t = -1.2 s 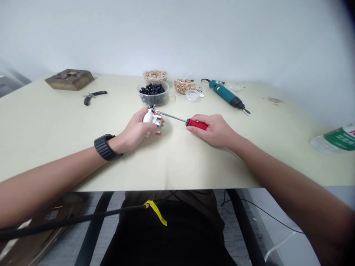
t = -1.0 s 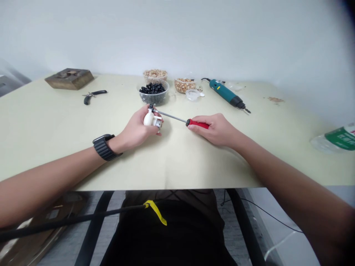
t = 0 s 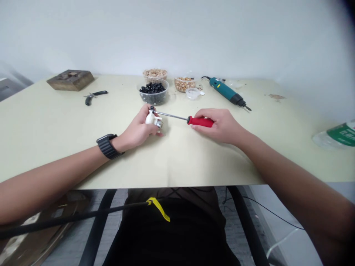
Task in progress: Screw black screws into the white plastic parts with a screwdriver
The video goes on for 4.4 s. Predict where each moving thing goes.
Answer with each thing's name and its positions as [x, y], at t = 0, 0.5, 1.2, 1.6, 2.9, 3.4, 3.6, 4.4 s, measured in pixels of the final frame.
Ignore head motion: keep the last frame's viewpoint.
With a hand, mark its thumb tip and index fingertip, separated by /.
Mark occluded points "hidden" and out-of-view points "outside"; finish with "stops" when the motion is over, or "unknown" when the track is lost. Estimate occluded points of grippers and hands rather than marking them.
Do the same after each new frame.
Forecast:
right hand: [192, 129]/[196, 125] [189, 130]/[195, 129] [189, 131]/[197, 131] [194, 123]/[191, 121] [186, 125]/[198, 133] [193, 123]/[198, 125] [194, 127]/[196, 129] [190, 124]/[195, 128]

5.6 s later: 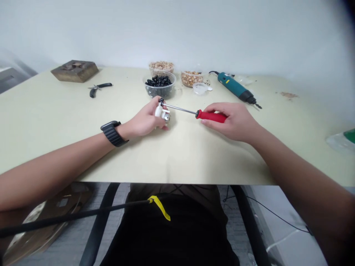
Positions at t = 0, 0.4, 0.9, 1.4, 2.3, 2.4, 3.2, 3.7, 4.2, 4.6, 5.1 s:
white plastic part with metal cylinder and black fitting: [162, 114] [161, 113] [173, 120] [184, 121] [195, 127] [195, 127] [193, 128] [191, 128] [197, 128] [200, 122] [200, 122]
red-handled screwdriver: [199, 114] [197, 115] [199, 106] [192, 102] [198, 106] [198, 106] [192, 114] [199, 108] [202, 106] [227, 84] [218, 91]
left hand: [166, 127]/[163, 109] [165, 127]/[163, 109] [182, 122]/[172, 111] [187, 113]/[183, 117] [190, 129]/[177, 126] [190, 128]/[180, 124] [183, 125]/[181, 121] [180, 124]/[177, 119] [183, 153]/[196, 148] [157, 100]/[146, 115] [162, 107]/[152, 120]
right hand: [199, 121]/[202, 120] [195, 119]/[198, 125] [192, 118]/[196, 115] [184, 120]/[188, 115] [194, 127]/[196, 119] [195, 127]/[197, 119] [192, 130]/[195, 121] [195, 124]/[197, 115] [199, 117]/[201, 114] [219, 96]/[227, 99] [213, 101]/[220, 102]

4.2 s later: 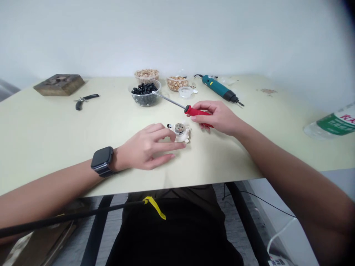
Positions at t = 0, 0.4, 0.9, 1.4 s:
red-handled screwdriver: [187, 110] [209, 88] [202, 94] [202, 94]
left hand: [174, 157]/[186, 150] [144, 108]/[135, 123] [149, 114]/[141, 127] [150, 115]/[142, 128]
right hand: [186, 120]/[188, 117] [203, 99]/[211, 102] [199, 104]/[204, 105] [195, 104]/[203, 105]

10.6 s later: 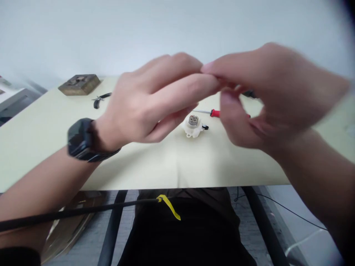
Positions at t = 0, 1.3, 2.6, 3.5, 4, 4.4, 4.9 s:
white plastic part with metal cylinder and black fitting: [193, 126] [184, 116] stops
left hand: [190, 95]/[195, 87] [187, 128]/[183, 110] [187, 126]/[187, 108] stops
right hand: [202, 128]/[191, 104] [178, 119]/[173, 98] [186, 118]/[178, 107] stops

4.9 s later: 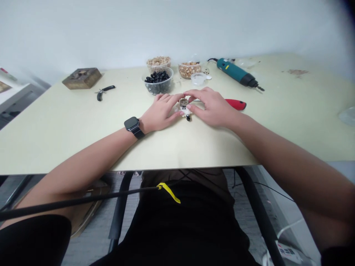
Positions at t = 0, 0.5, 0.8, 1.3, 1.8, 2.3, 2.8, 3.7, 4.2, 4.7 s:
white plastic part with metal cylinder and black fitting: [185, 108] [185, 108] [184, 111] [183, 111] [183, 111] [183, 111] [183, 111] [183, 111] [185, 110] [187, 95]
red-handled screwdriver: [227, 103] [227, 103] [227, 103] [227, 103] [227, 103] [227, 103] [227, 103] [210, 102] [211, 101] [211, 86]
small black screw: hidden hidden hidden hidden hidden hidden hidden [152, 67] [175, 111] [178, 108]
left hand: [186, 114]/[187, 98] [188, 118]/[188, 100] [184, 121]/[185, 100] [157, 87]/[156, 80] [149, 83]/[144, 81] [143, 80]/[141, 82] unknown
right hand: [187, 107]/[178, 96] [186, 109]/[177, 98] [199, 95]/[194, 90] [208, 97]/[205, 92] [203, 99]/[197, 96] [202, 99]/[196, 96] [202, 100]/[195, 97] [208, 100]/[205, 95] [210, 107]/[212, 105] [211, 93]/[215, 95]

